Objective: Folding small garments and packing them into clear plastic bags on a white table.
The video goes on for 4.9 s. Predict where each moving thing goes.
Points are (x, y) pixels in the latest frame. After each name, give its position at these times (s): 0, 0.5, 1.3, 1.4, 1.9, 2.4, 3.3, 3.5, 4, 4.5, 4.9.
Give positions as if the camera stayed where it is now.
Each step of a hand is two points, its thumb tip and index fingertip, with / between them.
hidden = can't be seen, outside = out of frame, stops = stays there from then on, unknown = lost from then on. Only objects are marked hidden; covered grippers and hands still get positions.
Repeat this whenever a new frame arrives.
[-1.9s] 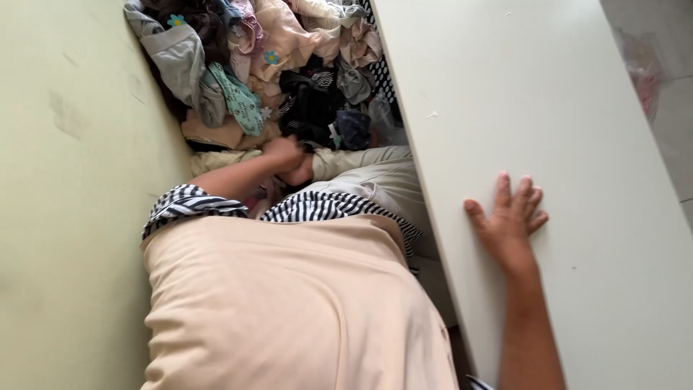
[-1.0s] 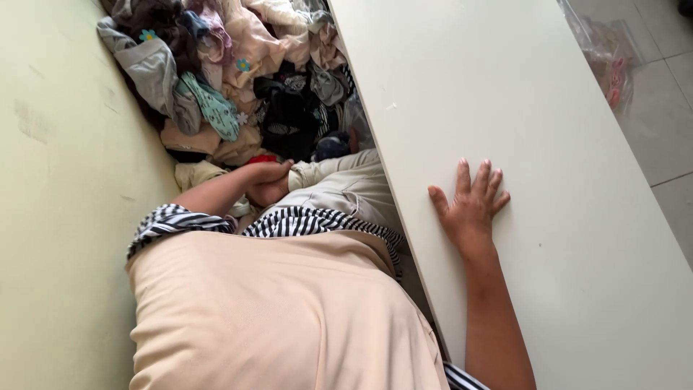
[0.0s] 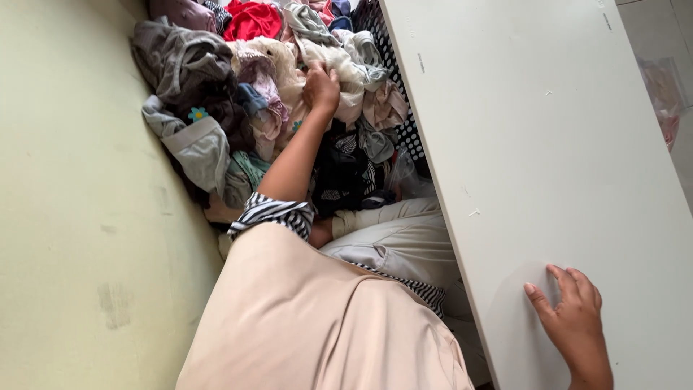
cream lace underwear: (338, 76) (404, 120) outside outside (580, 308) (546, 303) (682, 371) outside (584, 324) (599, 335) (591, 322)
left hand: (333, 69)/(325, 68) (439, 71)/(443, 55) (687, 225)/(674, 214) (683, 263)/(667, 255) (495, 257)/(509, 253) (458, 253)/(458, 244) (656, 218)/(677, 220) (658, 231)/(663, 234) (475, 244)/(479, 240) (513, 278)/(536, 259) (509, 281)/(526, 244)
right hand: (532, 289)/(551, 269) (520, 259)/(531, 235) outside outside outside (545, 375)/(567, 387) outside outside outside (565, 389)/(586, 382) (575, 366)/(603, 362)

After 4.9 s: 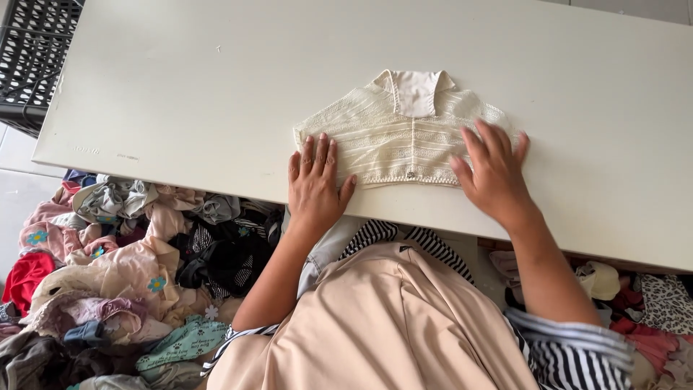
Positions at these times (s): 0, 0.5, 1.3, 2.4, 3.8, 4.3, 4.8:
cream lace underwear: (409, 135) (402, 136) (403, 148) (414, 150) (421, 163) (385, 147) (387, 153)
left hand: (356, 177)/(334, 143) (354, 175)/(331, 141) (345, 175)/(323, 141) (404, 170)/(402, 160) (371, 176)/(357, 149) (379, 186)/(367, 167) (376, 184)/(361, 166)
right hand: (454, 159)/(463, 131) (412, 72)/(408, 73) (379, 197)/(382, 169) (493, 176)/(499, 167) (486, 181)/(492, 182) (380, 156)/(386, 155) (391, 165)/(388, 149)

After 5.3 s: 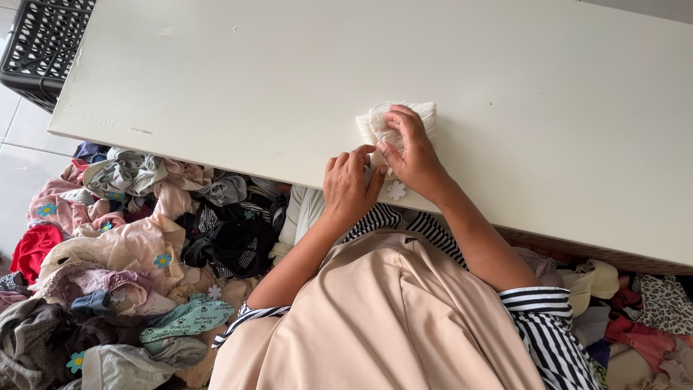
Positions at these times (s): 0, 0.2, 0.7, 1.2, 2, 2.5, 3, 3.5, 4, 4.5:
cream lace underwear: (395, 130) (394, 130) (399, 128) (410, 146) (435, 150) (430, 146) (440, 140) (431, 91) (392, 42) (376, 58)
left hand: (384, 166)/(372, 148) (385, 169)/(375, 147) (380, 166)/(379, 159) (410, 173)/(397, 147) (418, 177)/(413, 149) (424, 170)/(412, 131) (411, 170)/(415, 128) (404, 167)/(406, 131) (401, 168)/(406, 153) (211, 210)/(181, 195)
right hand: (379, 143)/(386, 117) (382, 138)/(384, 114) (384, 179)/(387, 152) (422, 157)/(425, 133) (452, 136)/(461, 110) (432, 149)/(438, 121) (429, 180)/(420, 153) (414, 128)/(415, 100) (390, 69)/(398, 35) (377, 79)/(379, 76)

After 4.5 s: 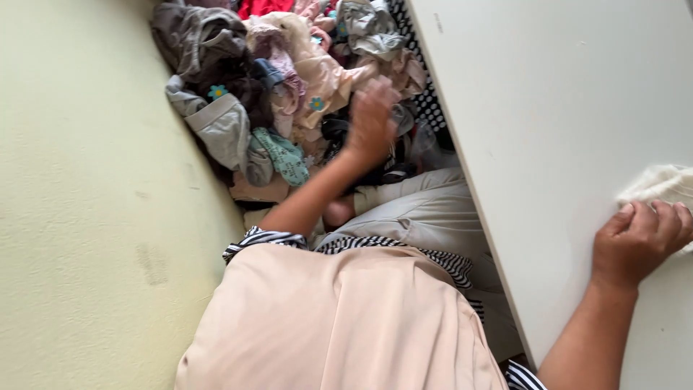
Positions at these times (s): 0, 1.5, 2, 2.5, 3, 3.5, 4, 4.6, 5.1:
cream lace underwear: (663, 197) outside stops
peach underwear with lilac embroidery: (322, 76) (580, 174) (557, 204) (554, 184) (561, 184) (656, 273) outside (643, 326) (636, 331)
left hand: (388, 121)/(394, 90) (616, 136)/(643, 116) (542, 160)/(537, 150) (510, 275)/(513, 250) (486, 218)/(493, 217) (580, 182)/(587, 184) outside (570, 260)/(569, 258) (578, 277)/(577, 267)
right hand: (637, 209)/(633, 207) (632, 217)/(626, 225) (692, 221)/(671, 223) (661, 224)/(646, 230) outside/(687, 233) outside outside outside outside

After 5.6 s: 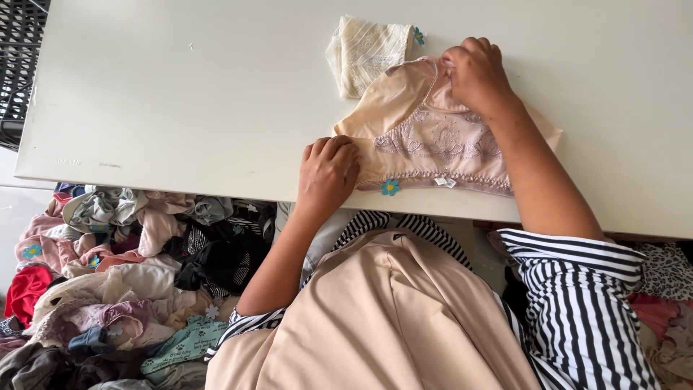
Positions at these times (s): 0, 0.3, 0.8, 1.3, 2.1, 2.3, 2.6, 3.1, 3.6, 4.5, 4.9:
peach underwear with lilac embroidery: (439, 132) (435, 144) (441, 155) (442, 154) (485, 150) (483, 150) (476, 148) (446, 145) (437, 134) (439, 139) (440, 163)
left hand: (355, 160)/(355, 152) (353, 157)/(352, 151) (349, 157)/(342, 141) (333, 149)/(323, 144) (484, 135)/(476, 114) (459, 149)/(470, 134) (431, 172)/(431, 145) (430, 174)/(428, 149) (403, 156)/(408, 139) (399, 174)/(418, 161) (401, 206)/(415, 187)
right hand: (456, 80)/(446, 57) (480, 107)/(478, 109) (428, 169)/(425, 150) (442, 172)/(452, 157) (554, 154)/(558, 150) (535, 157)/(554, 154) (533, 163)/(549, 165) (474, 137)/(482, 132) (440, 148)/(440, 140) (419, 196)/(425, 171) (419, 229)/(424, 198)

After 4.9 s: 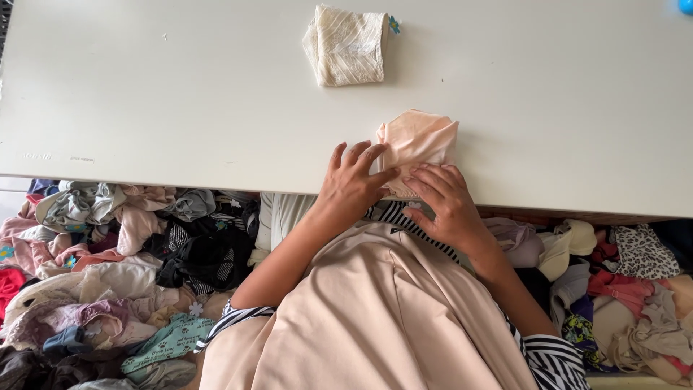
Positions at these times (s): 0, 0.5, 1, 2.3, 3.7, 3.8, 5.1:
peach underwear with lilac embroidery: (418, 146) (410, 156) (394, 136) (425, 65) hidden hidden (363, 33)
pale pink small garment: (137, 225) (137, 225) (137, 225) (137, 225) (137, 225) (137, 225) (77, 232)
left hand: (382, 191)/(395, 171) (384, 146)/(377, 149) (372, 120)/(367, 112) (364, 124)/(359, 110) (239, 206)/(245, 199) (194, 214)/(195, 213) (67, 234)/(61, 234)
right hand: (399, 212)/(403, 181) (414, 187)/(421, 172) (424, 130)/(426, 115) (410, 82)/(410, 79) (255, 157)/(243, 129) (240, 150)/(226, 130) (234, 153)/(224, 136)

